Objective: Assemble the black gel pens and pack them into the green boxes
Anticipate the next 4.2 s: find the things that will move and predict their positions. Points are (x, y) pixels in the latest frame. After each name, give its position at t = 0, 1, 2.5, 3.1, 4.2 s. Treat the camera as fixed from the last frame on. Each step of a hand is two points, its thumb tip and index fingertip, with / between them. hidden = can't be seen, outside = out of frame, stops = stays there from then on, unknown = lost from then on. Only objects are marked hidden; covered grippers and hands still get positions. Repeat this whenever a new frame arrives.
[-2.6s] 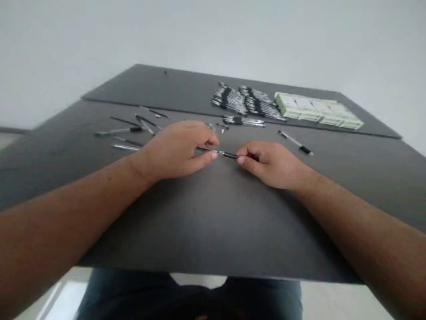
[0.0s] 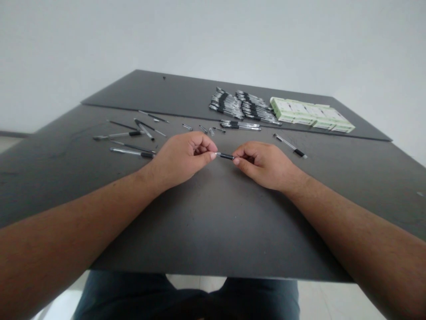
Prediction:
small silver pen tip cone: (216, 154) (217, 154) (217, 156) (205, 144) (201, 145)
left hand: (213, 154)/(213, 153) (214, 153)/(213, 149) (215, 157)/(215, 155) (206, 147)/(204, 144) (199, 150)/(202, 145)
right hand: (234, 161)/(234, 163) (234, 161)/(235, 163) (233, 166)/(235, 163) (240, 161)/(243, 159) (238, 165)/(240, 164)

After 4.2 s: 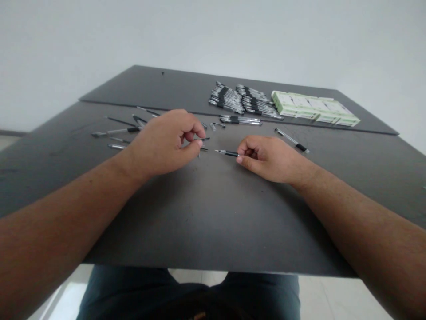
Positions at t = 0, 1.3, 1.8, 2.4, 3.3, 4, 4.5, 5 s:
clear pen barrel with black grip: (241, 156) (253, 145) (253, 144) (253, 146) (310, 130) (311, 135) (312, 140) (312, 140)
clear pen with black grip and end plug: (293, 140) (293, 140) (293, 140) (293, 140) (293, 140) (293, 138) (344, 89) (341, 86)
black ink refill: (218, 151) (218, 154) (235, 179) (236, 181) (232, 181) (233, 181) (235, 177) (235, 154)
left hand: (198, 145)/(202, 140) (193, 139)/(188, 145) (211, 177)/(208, 180) (210, 179)/(209, 180) (209, 180)/(207, 181) (210, 177)/(207, 182) (208, 175)/(205, 178) (209, 151)/(203, 149)
right hand: (239, 160)/(240, 159) (249, 149)/(251, 148) (250, 146)/(250, 147) (251, 150)/(249, 149) (308, 133)/(304, 133) (294, 142)/(291, 139) (330, 103)/(323, 97) (330, 84)/(315, 83)

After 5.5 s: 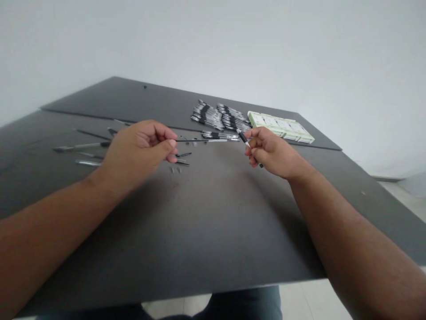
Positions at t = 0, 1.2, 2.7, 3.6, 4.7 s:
clear pen with black grip and end plug: (250, 148) (248, 152) (222, 168) (227, 162) (223, 167)
black ink refill: (198, 140) (203, 147) (198, 166) hidden hidden
left hand: (174, 142)/(173, 140) (175, 144)/(175, 143) (197, 170)/(193, 165) (175, 155)/(177, 154) (193, 161)/(191, 158)
right hand: (251, 157)/(245, 141) (245, 154)/(238, 155) (223, 171)/(217, 171) (225, 166)/(223, 164) (222, 171)/(218, 169)

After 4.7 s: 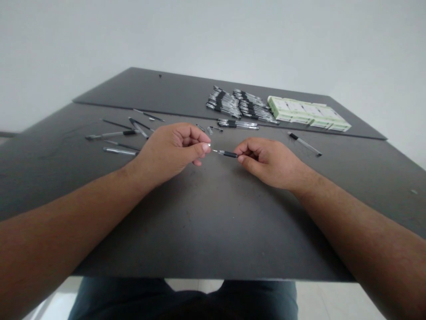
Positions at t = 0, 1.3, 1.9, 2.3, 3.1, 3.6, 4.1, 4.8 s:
small silver pen tip cone: (209, 145) (216, 156) stops
left hand: (211, 149)/(208, 146) (215, 157)/(213, 156) (215, 159)/(213, 158) (214, 159)/(211, 163) (214, 160)/(210, 165) (213, 159)/(209, 162) (213, 161)/(210, 163) (213, 160)/(211, 160)
right hand: (240, 160)/(235, 159) (235, 164)/(232, 161) (236, 163)/(233, 163) (236, 162)/(233, 162) (235, 163)/(235, 163) (233, 165)/(235, 164) (235, 166)/(237, 167) (231, 162)/(234, 171)

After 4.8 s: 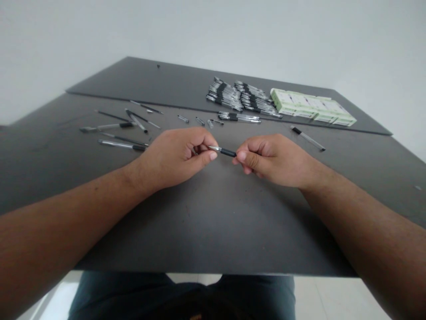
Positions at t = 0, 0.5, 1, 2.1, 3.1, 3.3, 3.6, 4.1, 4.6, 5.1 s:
clear pen with black grip and end plug: (239, 156) (239, 157) (255, 135) (252, 136) (242, 147) (241, 148) (240, 149) (238, 148) (256, 127) hidden
small silver pen tip cone: (217, 149) (216, 151) (237, 123) (234, 123) (221, 138) hidden hidden hidden hidden hidden
clear pen cap with black clip: (200, 121) (200, 121) hidden (203, 115) (205, 130) (212, 134) (215, 138) (217, 140) hidden hidden
left hand: (213, 154)/(211, 154) (212, 155)/(214, 154) (196, 136)/(196, 129) (200, 119)/(203, 119) (207, 127)/(196, 125) (212, 130)/(199, 128) (216, 134)/(204, 134) (222, 138)/(208, 139) (222, 156)/(217, 160) (231, 185)/(227, 188)
right hand: (232, 156)/(235, 166) (235, 160)/(238, 165) (252, 137)/(254, 144) (248, 137)/(248, 143) (241, 149)/(239, 152) (242, 150)/(239, 153) (240, 151)/(238, 154) (238, 152)/(236, 155) (257, 131)/(250, 130) (239, 122)/(236, 119)

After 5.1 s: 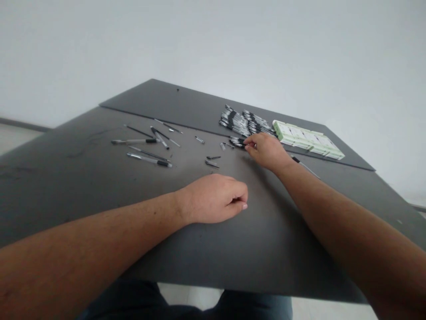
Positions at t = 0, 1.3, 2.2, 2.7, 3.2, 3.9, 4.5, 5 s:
small clear pen cap: hidden (217, 135) (234, 150) (239, 167) (239, 166) (237, 166) (237, 171) hidden
left hand: (242, 205)/(239, 207) (220, 138)/(223, 141) (228, 152)/(232, 152) (232, 168)/(239, 166) (233, 170)/(246, 166) (234, 172)/(246, 166) (235, 174)/(244, 172) (234, 177)/(249, 169)
right hand: (247, 148)/(244, 144) (211, 139)/(222, 139) (233, 150)/(233, 153) (239, 170)/(241, 174) (239, 170)/(242, 172) (236, 170)/(240, 171) (231, 172)/(238, 172) (235, 170)/(239, 172)

